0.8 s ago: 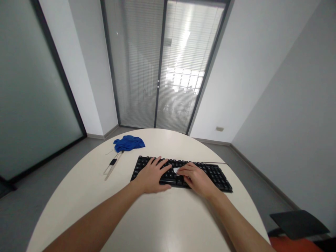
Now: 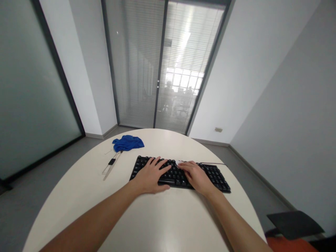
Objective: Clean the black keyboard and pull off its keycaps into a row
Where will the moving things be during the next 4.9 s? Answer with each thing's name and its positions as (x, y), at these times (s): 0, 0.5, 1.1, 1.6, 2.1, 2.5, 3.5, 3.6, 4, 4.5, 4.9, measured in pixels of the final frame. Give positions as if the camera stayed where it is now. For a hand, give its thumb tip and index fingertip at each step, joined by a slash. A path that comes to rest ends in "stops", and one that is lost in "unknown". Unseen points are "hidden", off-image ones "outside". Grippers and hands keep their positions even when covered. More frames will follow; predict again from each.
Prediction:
black keyboard: (180, 174) (181, 175) (187, 180) (188, 180) (188, 180) (188, 179) (189, 180) (189, 180) (189, 179) (188, 176) (188, 173)
small white wipe: (180, 163) (185, 162) (177, 163) (178, 165) (172, 165) (170, 165) (174, 172) (175, 171) (174, 174) (176, 179) (173, 173)
left hand: (169, 188)/(172, 166) (170, 191)/(173, 168) (176, 194)/(178, 170) (171, 192)/(172, 166) (170, 192)/(171, 165) (170, 192)/(169, 165) unknown
right hand: (187, 171)/(177, 167) (192, 166)/(185, 162) (183, 167)/(177, 162) (185, 169)/(178, 164) (177, 168)/(169, 164) (174, 169)/(167, 166) (183, 177)/(173, 178) (183, 176)/(173, 176) (182, 180)/(172, 179) (186, 185)/(177, 186) (182, 178)/(173, 177)

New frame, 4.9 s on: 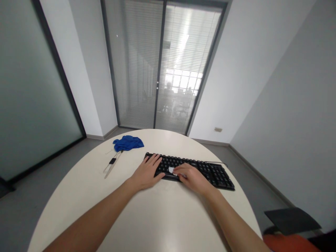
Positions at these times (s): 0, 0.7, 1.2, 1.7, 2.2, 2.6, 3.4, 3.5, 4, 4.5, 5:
small white wipe: (173, 171) (173, 170) (169, 167) (170, 166) (168, 160) (169, 160) (174, 160) (174, 159) (174, 161) (176, 160) (173, 164)
left hand: (164, 174)/(163, 158) (158, 172)/(159, 159) (158, 171)/(160, 160) (158, 172)/(160, 163) (157, 172)/(161, 164) (157, 173)/(161, 164) (156, 178)/(162, 168) (157, 180)/(164, 170) (160, 184)/(167, 172) (159, 183)/(167, 171) (158, 181)/(164, 165)
right hand: (181, 175)/(172, 175) (178, 171)/(171, 171) (174, 174)/(166, 175) (176, 170)/(170, 171) (175, 171)/(165, 164) (176, 168)/(166, 163) (179, 165)/(171, 158) (178, 163)/(172, 159) (177, 166)/(171, 161) (178, 163)/(172, 161) (175, 169)/(168, 166)

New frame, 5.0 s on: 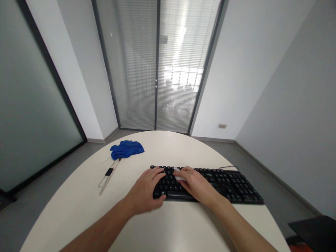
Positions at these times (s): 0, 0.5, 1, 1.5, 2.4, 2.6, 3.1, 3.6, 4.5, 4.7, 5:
small white wipe: (178, 174) (184, 173) (183, 179) (173, 188) (156, 187) (153, 187) (156, 190) (167, 186) (164, 190) (170, 191) (172, 182)
left hand: (160, 195)/(167, 175) (161, 195)/(166, 175) (162, 196)/(166, 174) (162, 199)/(166, 174) (153, 203)/(155, 165) (153, 204)/(155, 163) (154, 202)/(155, 165) (155, 199)/(156, 165) (158, 208)/(160, 168) stops
right hand: (180, 180)/(172, 176) (188, 174)/(183, 171) (184, 184)/(178, 182) (175, 193)/(168, 192) (165, 198)/(158, 199) (159, 200)/(153, 199) (166, 197)/(157, 197) (173, 192)/(163, 192) (173, 195)/(162, 198) (180, 196)/(170, 199) (178, 189)/(170, 186)

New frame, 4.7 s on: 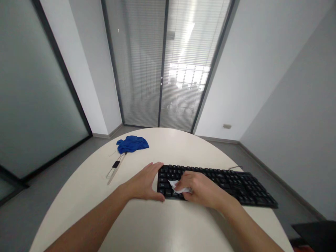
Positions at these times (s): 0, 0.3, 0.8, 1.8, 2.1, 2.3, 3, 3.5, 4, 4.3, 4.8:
small white wipe: (176, 186) (179, 178) (169, 180) (173, 174) (182, 178) (188, 174) (187, 170) (185, 167) (181, 166) (178, 166) (166, 165)
right hand: (187, 192)/(176, 194) (185, 184)/(177, 182) (176, 185)/(168, 184) (180, 180)/(170, 178) (187, 182)/(180, 180) (189, 176)/(183, 171) (188, 170)/(184, 169) (186, 168)/(181, 166) (186, 169)/(176, 165) (182, 168)/(173, 164) (167, 166)/(161, 164)

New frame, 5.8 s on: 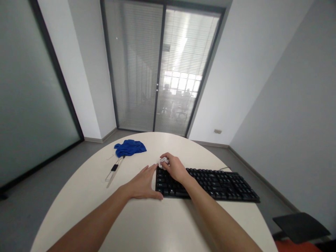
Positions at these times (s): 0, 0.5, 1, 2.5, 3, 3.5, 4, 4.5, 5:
small white wipe: (163, 162) (159, 167) (158, 180) (165, 194) (171, 200) (173, 196) (174, 186) (178, 180) (182, 176)
right hand: (162, 164)/(160, 159) (160, 169)/(157, 169) (163, 181)/(154, 179) (171, 200)/(164, 196) (173, 203)/(168, 199) (175, 201)/(170, 198) (179, 191)/(173, 188) (180, 182)/(173, 176) (183, 176)/(177, 174)

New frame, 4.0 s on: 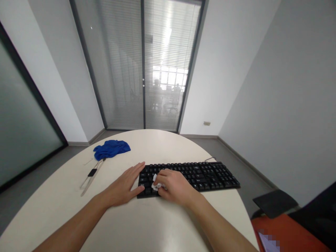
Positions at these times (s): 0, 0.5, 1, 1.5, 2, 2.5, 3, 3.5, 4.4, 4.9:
small white wipe: (156, 183) (161, 177) (165, 172) (163, 169) (160, 171) (170, 171) (171, 168) (173, 165) (171, 163) (157, 180)
left hand: (143, 187)/(145, 165) (143, 185)/(146, 166) (143, 186)/(146, 165) (143, 186)/(146, 165) (143, 186)/(146, 165) (143, 187)/(146, 165) (143, 187)/(146, 165) (144, 187)/(146, 165) (143, 190)/(149, 166) (145, 197)/(148, 166)
right hand: (161, 188)/(156, 185) (163, 179)/(156, 173) (166, 172)/(161, 170) (162, 170)/(158, 167) (161, 173)/(154, 171) (171, 171)/(168, 171) (171, 167)/(167, 165) (173, 165)/(169, 163) (170, 174)/(170, 160) (157, 182)/(148, 175)

